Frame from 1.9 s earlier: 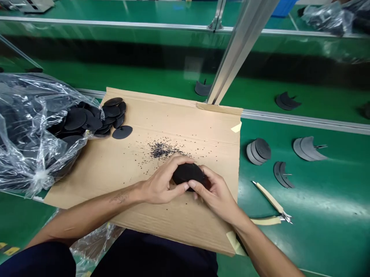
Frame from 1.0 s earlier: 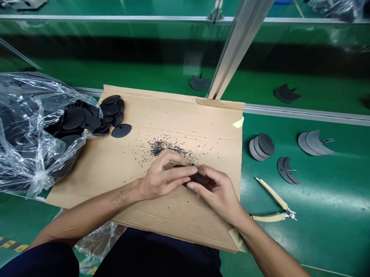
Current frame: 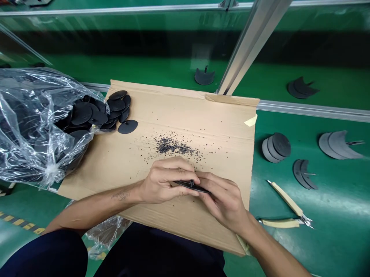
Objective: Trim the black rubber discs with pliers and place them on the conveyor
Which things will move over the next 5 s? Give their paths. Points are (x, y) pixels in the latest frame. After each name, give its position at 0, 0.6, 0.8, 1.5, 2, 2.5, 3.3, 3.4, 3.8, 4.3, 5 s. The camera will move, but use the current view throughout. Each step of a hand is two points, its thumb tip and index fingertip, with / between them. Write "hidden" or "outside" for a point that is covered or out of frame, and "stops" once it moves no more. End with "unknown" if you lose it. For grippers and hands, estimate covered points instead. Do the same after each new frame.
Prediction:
yellow-handled cutting pliers: (296, 215) (296, 215) (296, 215) (296, 215) (291, 220) (237, 191) (254, 183) (252, 178) (213, 174) (213, 174) (217, 170)
black rubber disc with curved piece attached: (192, 186) (196, 181) (196, 180) (191, 182) (186, 177) (184, 168) (184, 165) (185, 164) (187, 167) (190, 169) (186, 154)
left hand: (200, 190)/(202, 181) (189, 168)/(203, 171) (196, 179)/(205, 169) (193, 184)/(206, 174) (190, 176)/(199, 171) (189, 170)/(196, 162) (185, 169)/(194, 157) (186, 169)/(194, 156) (187, 171)/(200, 160) (187, 168)/(201, 160) (184, 154)/(181, 143)
right hand: (198, 187)/(188, 183) (195, 180)/(198, 185) (198, 179)/(195, 179) (208, 180)/(201, 168) (296, 205)/(281, 201) (230, 205)/(241, 183) (248, 183)/(250, 170) (241, 179)/(242, 163) (209, 173)/(205, 159) (214, 172)/(209, 163) (212, 170)/(210, 157)

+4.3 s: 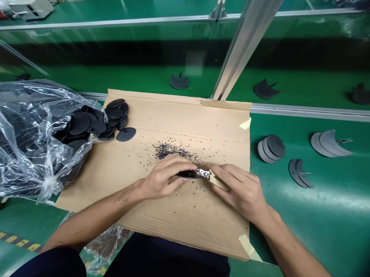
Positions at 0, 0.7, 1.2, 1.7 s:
black rubber disc with curved piece attached: (188, 174) (184, 159) (185, 176) (185, 179)
left hand: (186, 173)/(199, 165) (182, 160)/(179, 149) (188, 180)/(180, 171) (188, 183)/(181, 176)

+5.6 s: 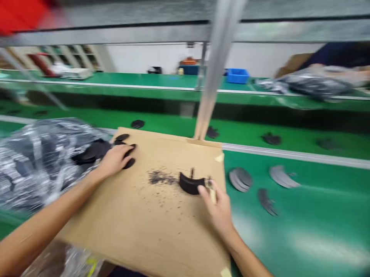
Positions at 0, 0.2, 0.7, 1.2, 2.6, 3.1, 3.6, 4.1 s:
yellow-handled cutting pliers: (212, 192) (207, 187) (208, 189) (194, 198) hidden (183, 225) (186, 214) (190, 213)
black curved piece with pin: (191, 185) (187, 183) (187, 186) (175, 198) hidden (170, 205) (169, 199) (169, 198)
black rubber disc: (128, 151) (123, 152) (137, 149) (174, 198) hidden (169, 209) (171, 204) (169, 202)
left hand: (131, 155)/(132, 151) (125, 153)/(128, 151) (132, 145)/(135, 145) (173, 190)/(179, 181) unknown
right hand: (198, 184)/(199, 187) (196, 181)/(200, 189) (195, 181)/(200, 191) (182, 193)/(186, 201) (173, 221)/(176, 221) (182, 217)/(175, 210) (183, 205)/(175, 202) (184, 205)/(178, 203)

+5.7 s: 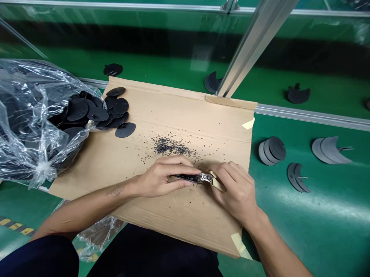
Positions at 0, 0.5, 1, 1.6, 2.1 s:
yellow-handled cutting pliers: (213, 180) (217, 174) (216, 171) (228, 183) (227, 176)
black curved piece with pin: (187, 176) (182, 174) (181, 164) (192, 172) (192, 172)
black rubber disc: (187, 178) (182, 177) (181, 166) (193, 176) (193, 176)
left hand: (192, 183)/(205, 173) (190, 180)/(203, 171) (188, 168)/(198, 157) (188, 175)/(181, 167) (180, 167)/(192, 171)
right hand: (212, 170)/(207, 171) (218, 166)/(215, 172) (217, 166)/(215, 165) (212, 175)/(209, 170) (212, 168)/(211, 169)

